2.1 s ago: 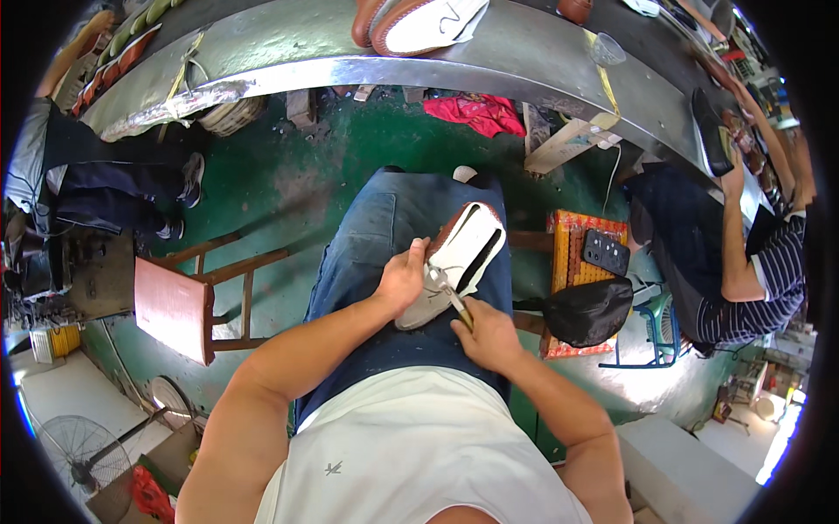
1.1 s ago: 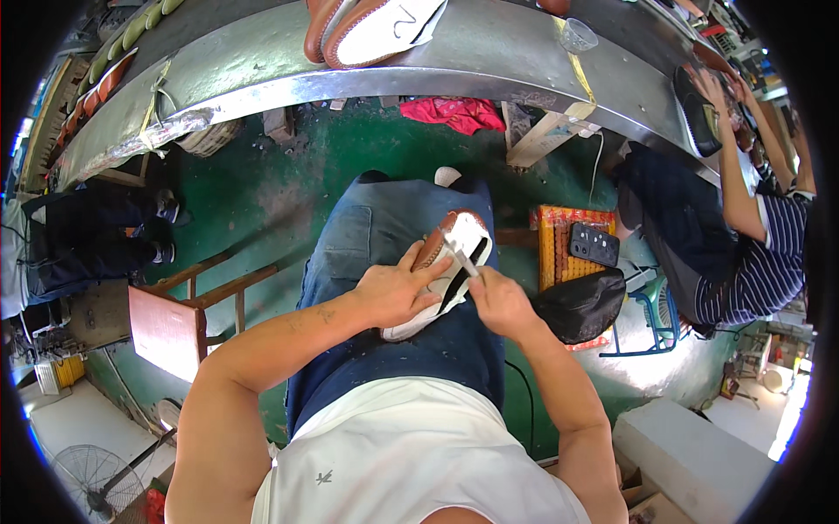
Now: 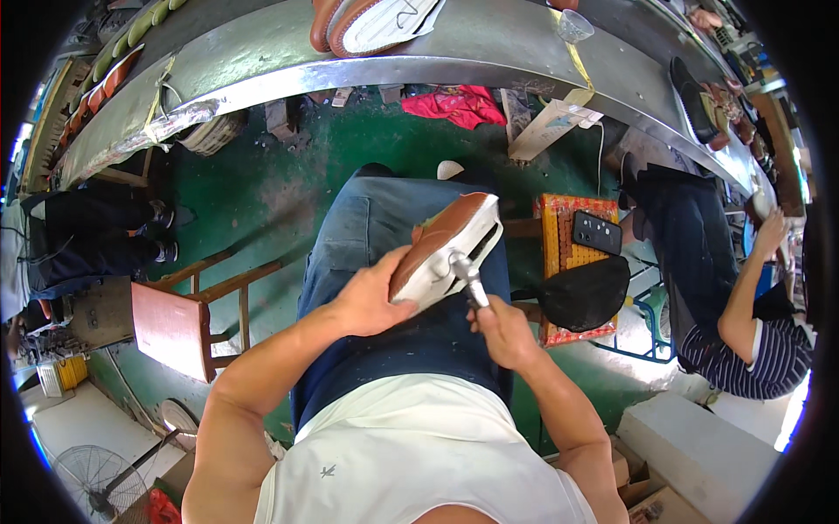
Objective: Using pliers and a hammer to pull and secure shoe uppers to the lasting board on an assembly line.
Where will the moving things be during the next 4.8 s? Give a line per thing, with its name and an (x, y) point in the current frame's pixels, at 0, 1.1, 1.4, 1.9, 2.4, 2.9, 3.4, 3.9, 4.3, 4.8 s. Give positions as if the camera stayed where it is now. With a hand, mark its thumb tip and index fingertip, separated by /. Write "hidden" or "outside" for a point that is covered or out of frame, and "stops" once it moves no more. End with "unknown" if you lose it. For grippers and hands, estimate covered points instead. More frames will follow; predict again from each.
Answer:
metal lasting pliers: (472, 283) (460, 267) (469, 277) (478, 214) (467, 295) (464, 307) (476, 309) (457, 299) (482, 285) (486, 256)
brown shoe with white insole: (446, 252) (434, 262) (434, 260) (436, 265) (439, 263) (442, 266) (444, 267) (442, 258) (333, 207) outside
left hand: (411, 303)/(405, 242) (428, 233)/(430, 222) (443, 232)/(437, 220) (455, 238)/(438, 222) (457, 243)/(445, 229) (448, 271)/(432, 229) (433, 297)/(411, 250) (427, 307)/(406, 244) (276, 268)/(292, 203) outside
right hand: (477, 312)/(475, 308) (463, 292)/(474, 290) (468, 288)/(457, 298) (489, 237)/(495, 243) (484, 318)/(491, 310) (477, 333)/(488, 325) (489, 318)/(495, 337) (466, 315)/(479, 316) (492, 295)/(480, 312) (498, 264)/(481, 284)

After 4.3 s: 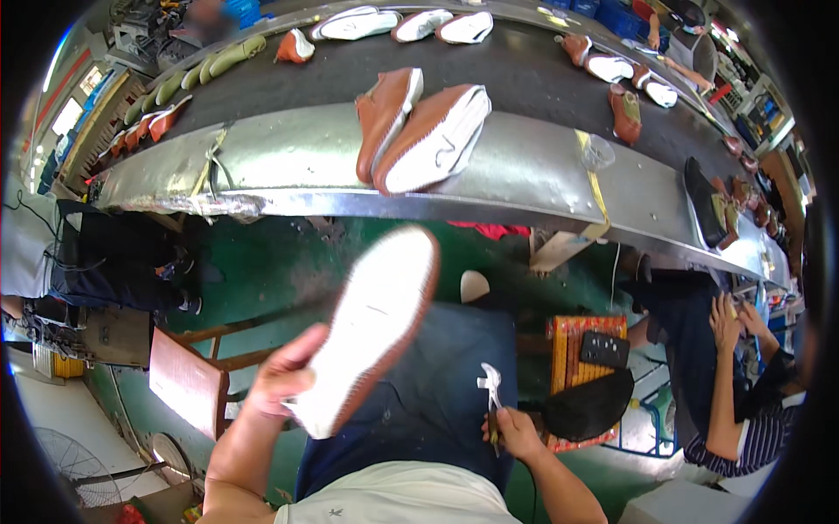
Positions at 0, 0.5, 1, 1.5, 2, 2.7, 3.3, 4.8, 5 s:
metal lasting pliers: (493, 400) (500, 373) (505, 356) (503, 388) (454, 406) (455, 361) (456, 381) (469, 416) (468, 410)
brown shoe with white insole: (367, 330) (347, 47) (360, 69) (360, 69) (360, 69) (360, 69) (360, 69) hidden hidden
brown shoe with white insole: (434, 138) (434, 138) (434, 151) (463, 241) (413, 389) (418, 377) (422, 377) (464, 380) (466, 376)
left hand: (313, 380)/(331, 323) (340, 56)/(333, 25) (473, 84)/(448, 83) (482, 211)/(471, 141) (412, 371)/(416, 326) (410, 337)/(417, 310) (413, 337)/(415, 310) (433, 372)/(441, 362) (435, 374)/(437, 360)
right hand: (501, 410)/(488, 423) (510, 381)/(492, 398) (513, 365)/(495, 383) (502, 404)/(492, 408) (448, 440)/(446, 427) (445, 377)/(450, 372) (459, 408)/(465, 402) (478, 437)/(485, 423) (485, 431)/(490, 412)

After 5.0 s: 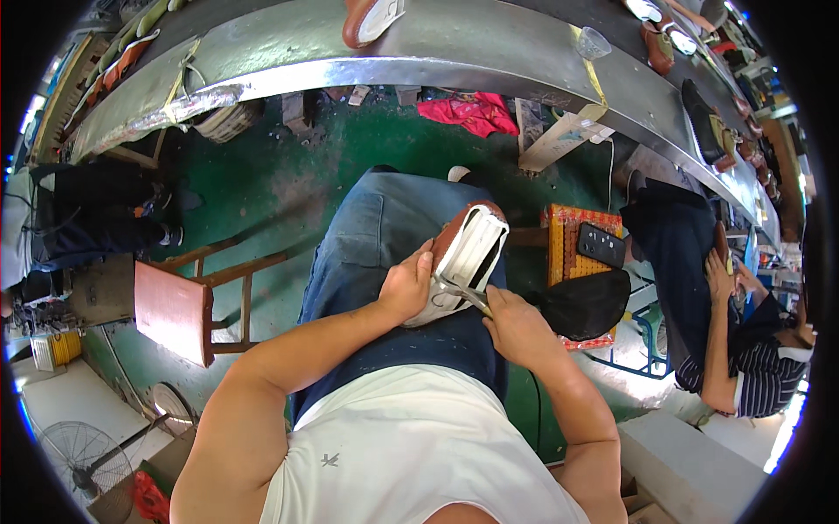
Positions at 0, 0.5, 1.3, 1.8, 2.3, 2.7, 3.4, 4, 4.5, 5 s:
metal lasting pliers: (465, 293) (505, 284) (488, 270) (491, 269) (488, 262) (474, 282) (506, 295) (466, 274) (480, 276) (505, 268)
left hand: (428, 254)/(429, 243) (446, 279)/(458, 246) unknown
right hand: (485, 318)/(489, 296) (510, 314)/(516, 310) (501, 296)/(511, 267) (500, 292)/(507, 277) (495, 282)/(506, 282) (477, 308)/(486, 305) (503, 327)/(503, 310) (472, 308)/(483, 301) (476, 296)/(474, 293) (500, 283)/(488, 293)

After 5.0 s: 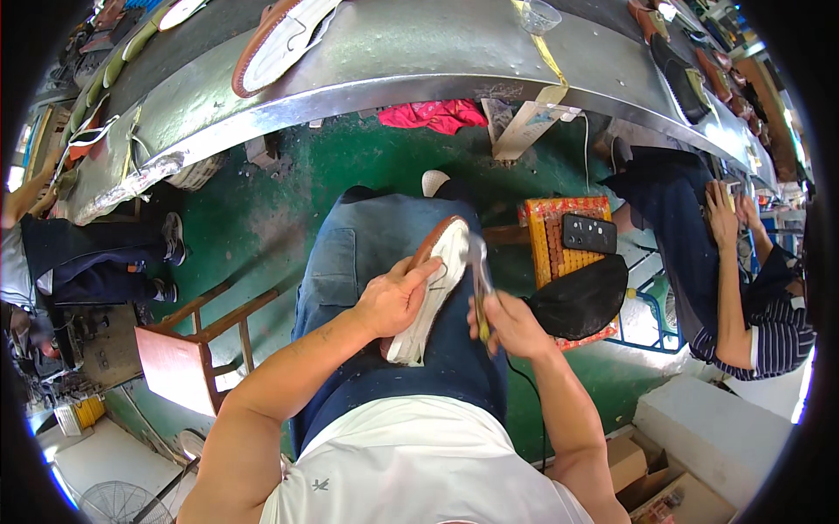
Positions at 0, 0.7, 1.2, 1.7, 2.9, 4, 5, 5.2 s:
metal lasting pliers: (482, 286) (443, 265) (461, 284) (443, 334) (482, 302) (489, 294) (507, 220) (504, 205)
brown shoe with white insole: (426, 291) (427, 291) (428, 293) (426, 293) (420, 292) (424, 269) outside outside
left hand: (423, 286)/(437, 258) (422, 285)/(411, 247) (430, 292)/(425, 250) (426, 289)/(427, 252) (425, 274)/(417, 253) (429, 238)/(426, 222) outside outside
right hand: (478, 304)/(469, 313) (456, 290)/(468, 295) (472, 311)/(477, 315) (459, 360)/(470, 342) (481, 329)/(485, 333) (494, 298)/(478, 311) (515, 219)/(498, 246) (514, 206)/(499, 233)

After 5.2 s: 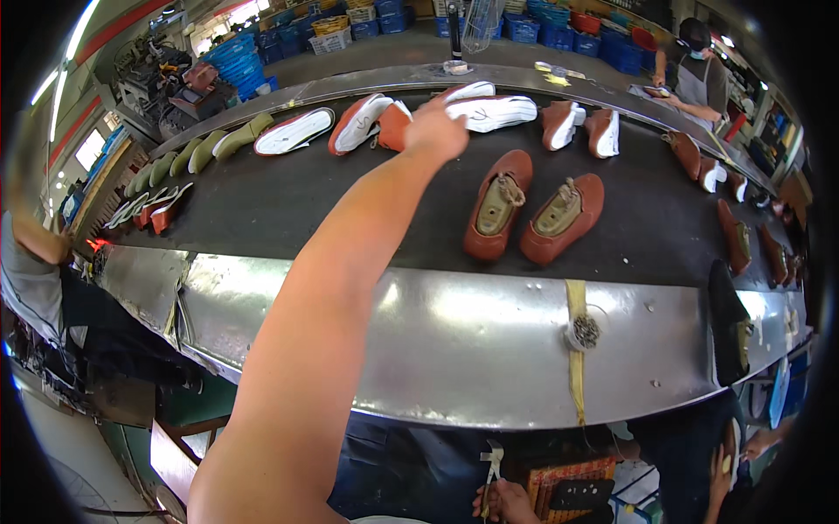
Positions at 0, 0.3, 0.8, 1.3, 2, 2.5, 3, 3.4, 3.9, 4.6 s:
metal lasting pliers: (493, 474) (486, 471) (482, 480) (471, 476) (451, 514) outside (375, 520) (385, 516) outside outside
brown shoe with white insole: (314, 291) (314, 291) (314, 291) (314, 291) (301, 416) outside (353, 518) (355, 512) (342, 508) outside
pair of red-brown shoes with white insoles: (371, 124) (375, 127) (379, 137) (233, 271) (212, 298) stops
left hand: (473, 122)/(447, 115) (428, 141)/(397, 142) (365, 155)/(341, 160) (199, 311)/(194, 296) (283, 424)/(302, 360) (326, 522)/(330, 488) (327, 502)/(330, 483) (328, 501)/(335, 472) (315, 501)/(316, 476) outside/(367, 514)
right hand: (500, 479)/(480, 496) (495, 460)/(475, 478) (490, 462)/(475, 479) (481, 478)/(459, 494) outside outside outside outside/(385, 520) outside outside

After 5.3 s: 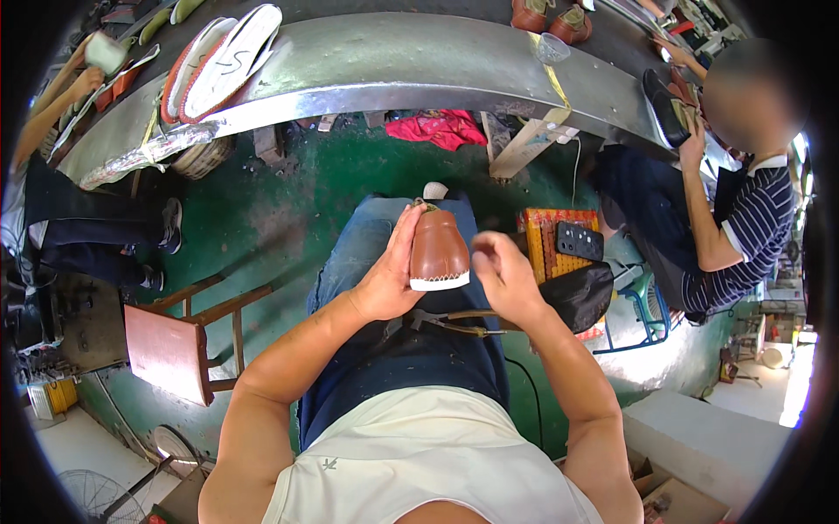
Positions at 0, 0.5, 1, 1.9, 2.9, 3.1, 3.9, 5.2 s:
metal lasting pliers: (452, 321) (452, 321) (452, 321) (452, 321) (452, 321) (452, 321) (473, 324) (439, 298)
brown shoe with white insole: (438, 249) (431, 222) (407, 249) (395, 264) (360, 271) (369, 258) (426, 282) (432, 274)
left hand: (431, 281)/(415, 207) (436, 258)/(426, 189) (404, 238)/(411, 196) (391, 285)/(391, 239) (322, 249)/(340, 192) (333, 237)/(353, 178) (406, 290)/(421, 266) (395, 261)/(404, 264)
right hand: (469, 261)/(472, 256) (435, 243)/(441, 175) (409, 251)/(402, 184) (439, 257)/(425, 213) (413, 222)/(404, 218) (427, 204)/(424, 217) (488, 355)/(486, 347) (459, 321)/(461, 302)

